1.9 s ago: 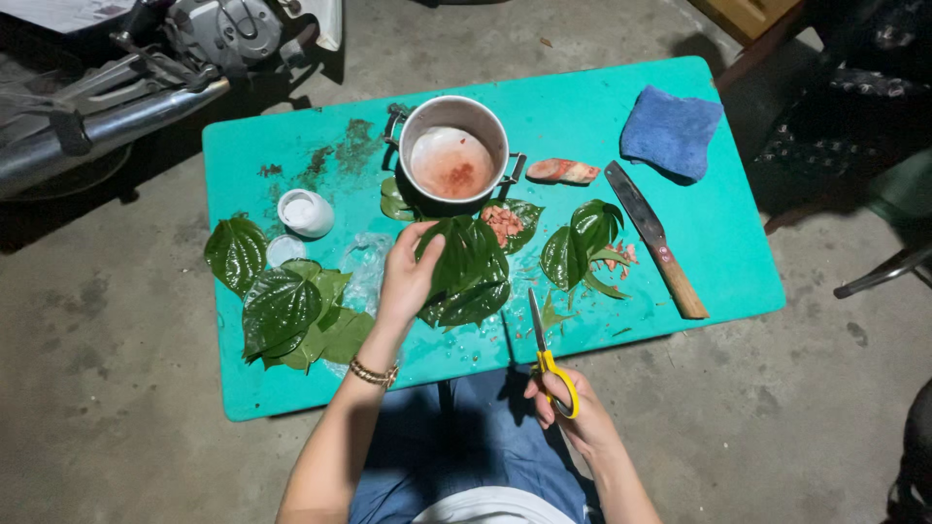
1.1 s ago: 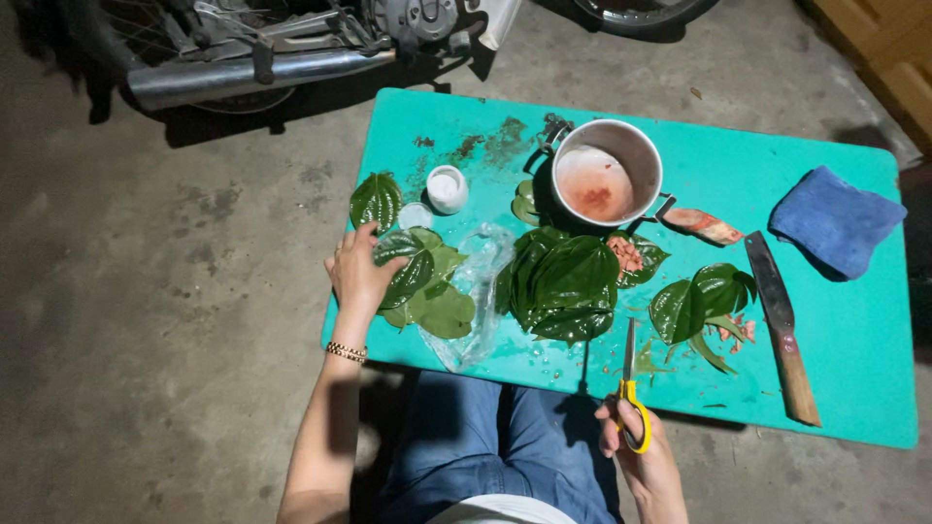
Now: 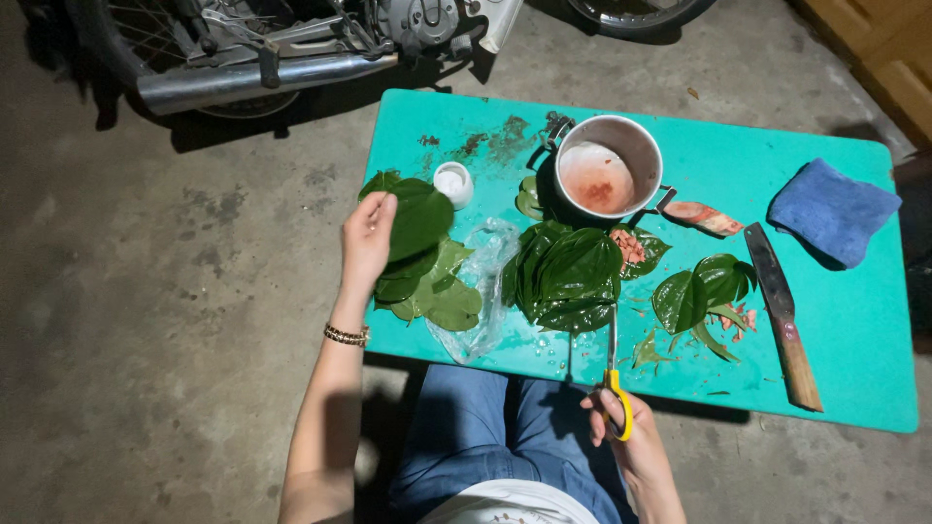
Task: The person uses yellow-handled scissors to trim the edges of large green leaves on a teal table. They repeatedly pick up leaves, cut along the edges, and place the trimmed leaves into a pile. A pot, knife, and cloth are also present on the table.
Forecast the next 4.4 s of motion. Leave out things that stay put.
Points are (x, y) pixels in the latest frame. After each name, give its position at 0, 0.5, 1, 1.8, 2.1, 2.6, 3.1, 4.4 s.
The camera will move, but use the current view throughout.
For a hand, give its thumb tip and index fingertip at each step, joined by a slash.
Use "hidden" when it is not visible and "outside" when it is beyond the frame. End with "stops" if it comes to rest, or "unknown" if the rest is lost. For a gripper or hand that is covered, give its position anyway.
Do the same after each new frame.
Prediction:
yellow-handled scissors: (612, 378) (654, 387) (734, 376) (732, 358) (724, 356) (702, 352) (645, 396) (661, 397)
large green leaf: (414, 221) (630, 329) (682, 354) (677, 372) (659, 372) (656, 356) (647, 336) (650, 345)
left hand: (394, 200)/(397, 201) (623, 330)/(628, 308) (674, 355)/(688, 329) (658, 374)/(680, 340) (648, 379)/(666, 360) (633, 355)/(653, 342) (624, 336)/(637, 303) (627, 354)/(642, 314)
right hand: (605, 393)/(586, 406) (660, 418)/(621, 406) (697, 391)/(694, 377) (681, 367)/(688, 358) (676, 367)/(684, 361) (685, 366)/(663, 363) (636, 414)/(614, 403) (655, 414)/(635, 411)

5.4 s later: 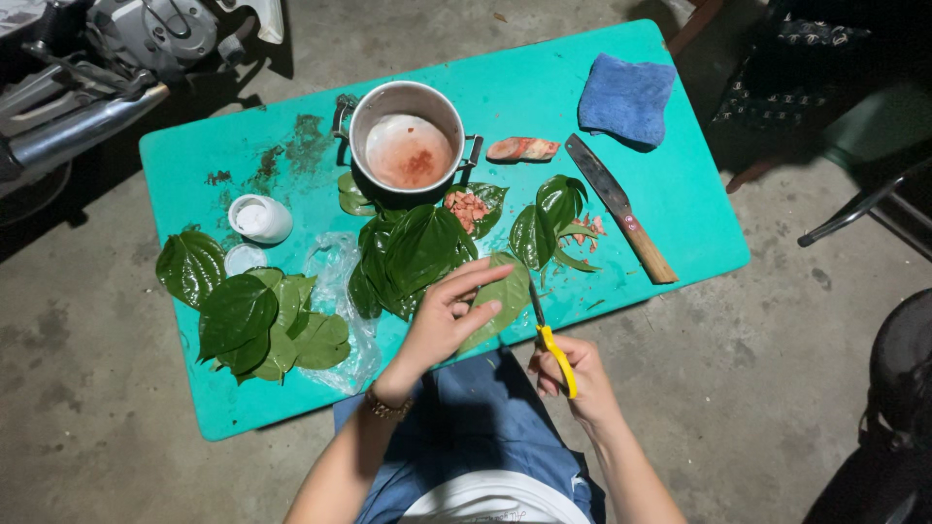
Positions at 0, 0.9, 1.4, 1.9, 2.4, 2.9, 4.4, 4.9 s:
left hand: (495, 307)/(504, 271) (505, 319)/(514, 280) (497, 318)/(515, 285) (505, 312)/(507, 271) (499, 313)/(503, 273) (499, 322)/(509, 278) (511, 303)/(500, 252) (506, 302)/(500, 248)
right hand: (542, 355)/(534, 364) (540, 361)/(528, 357) (560, 356)/(546, 358) (545, 373)/(524, 375) (540, 371)/(527, 374) (545, 377)/(530, 383) (542, 362)/(523, 378) (546, 377)/(521, 377)

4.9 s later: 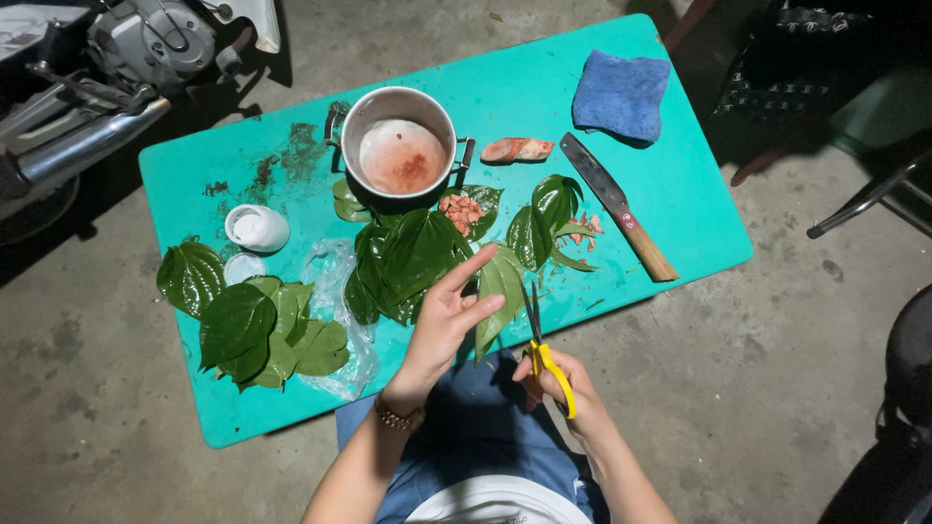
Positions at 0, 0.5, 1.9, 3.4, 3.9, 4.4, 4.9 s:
yellow-handled scissors: (542, 351) (535, 344) (528, 349) (522, 352) (521, 345) (551, 339) (560, 335)
large green leaf: (498, 295) (501, 297) (491, 290) (451, 277) (420, 251) stops
left hand: (500, 303)/(493, 248) (504, 304)/(496, 255) (500, 302)/(481, 246) (457, 283)/(449, 229) (422, 239)/(403, 204) (500, 232)/(498, 197) (481, 280)/(479, 254)
right hand: (544, 378)/(520, 377) (534, 366)/(521, 373) (527, 369)/(513, 380) (529, 375)/(510, 388) (521, 363)/(507, 377) (547, 354)/(533, 371) (553, 352)/(539, 361)

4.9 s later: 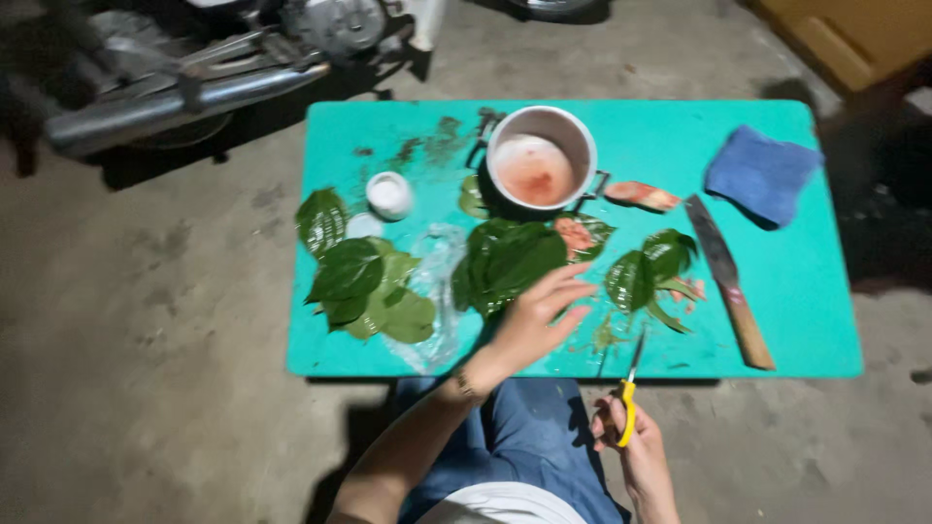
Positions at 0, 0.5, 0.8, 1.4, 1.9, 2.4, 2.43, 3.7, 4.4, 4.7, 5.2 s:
yellow-handled scissors: (628, 389) (580, 358) (572, 353) (583, 262) (678, 287) (682, 302) (684, 298) (610, 365) (613, 372) stops
large green leaf: (345, 271) (345, 271) (354, 261) (499, 270) (607, 304) (610, 319) (611, 317) (606, 306) (601, 306) (603, 316) (599, 318)
left hand: (584, 310)/(591, 285) (329, 268)/(307, 243) (353, 261)/(338, 246) (478, 280)/(485, 266) (608, 328)/(621, 292) (596, 329)/(613, 311) (595, 329)/(613, 312) (602, 316)/(614, 283) (599, 316)/(612, 273) (598, 328)/(621, 283) (593, 329)/(620, 286)
right hand: (617, 404)/(598, 407) (572, 376)/(554, 380) (562, 371)/(549, 377) (551, 287)/(549, 275) (640, 302)/(645, 295) (639, 318)/(646, 307) (641, 318)/(647, 308) (603, 381)/(581, 384) (604, 384)/(588, 399) (616, 390)/(594, 395) (610, 393)/(597, 403)

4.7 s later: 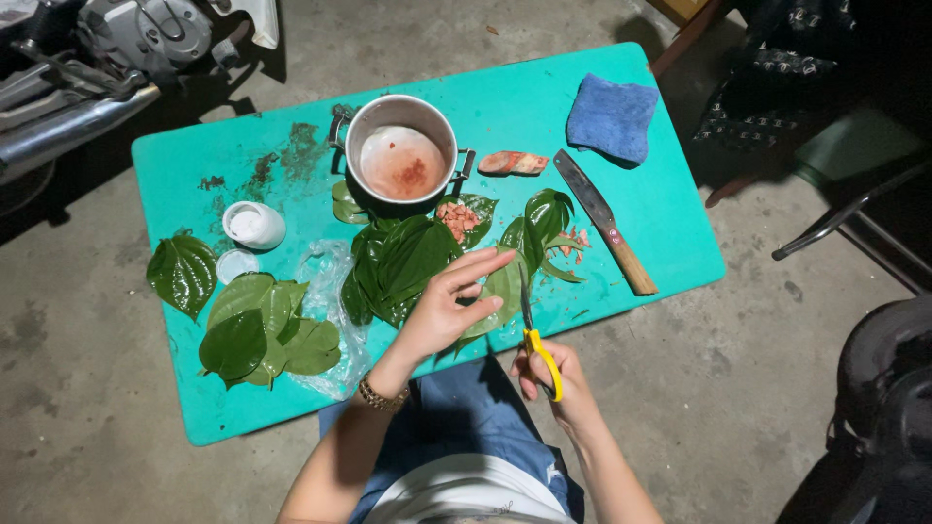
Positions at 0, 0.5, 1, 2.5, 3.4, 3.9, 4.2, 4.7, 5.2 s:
large green leaf: (498, 293) (495, 296) (494, 299) (497, 281) (497, 287) (499, 293) (493, 293) (475, 284) (425, 262)
left hand: (497, 305)/(507, 256) (493, 308)/(507, 259) (494, 311)/(514, 260) (502, 290)/(487, 237) (501, 300)/(498, 241) (502, 305)/(507, 247) (495, 306)/(505, 250) (483, 325)/(459, 237) (410, 253)/(398, 220)

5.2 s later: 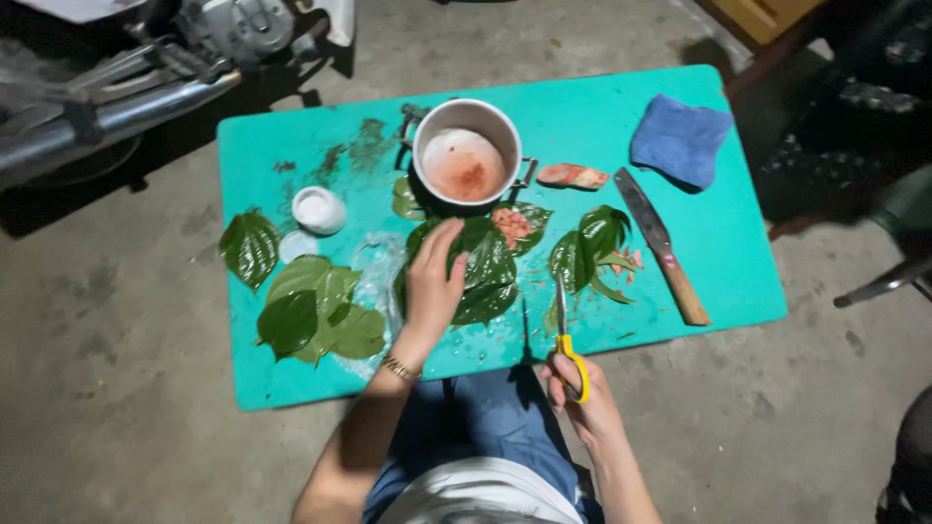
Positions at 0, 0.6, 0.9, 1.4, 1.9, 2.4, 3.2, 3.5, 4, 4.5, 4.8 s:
yellow-handled scissors: (565, 344) (547, 266) (478, 157) (449, 167) (449, 163) (634, 200) (614, 281) (602, 292) (570, 310) (535, 323) (525, 332)
small dark green leaf: (287, 322) (287, 322) (287, 322) (287, 322) (287, 322) (287, 322) (287, 322) (287, 322) (287, 322) (263, 303) (265, 311)
left hand: (465, 252)/(458, 218) (362, 284)/(351, 261) (419, 295)/(420, 278) (694, 457)/(716, 447) (696, 421)/(690, 407) (487, 175)/(483, 174) (475, 142)/(472, 131) (464, 172)/(474, 140) (255, 305)/(239, 285) (266, 325)/(248, 315) (239, 330)/(249, 315)
right hand: (560, 358)/(548, 375) (531, 290)/(534, 305) (474, 181)/(481, 171) (448, 194)/(468, 191) (449, 189)/(470, 191) (612, 223)/(607, 236) (597, 296)/(587, 307) (586, 306)/(575, 316) (557, 326)/(550, 337) (525, 343)/(520, 354) (514, 350)/(510, 361)

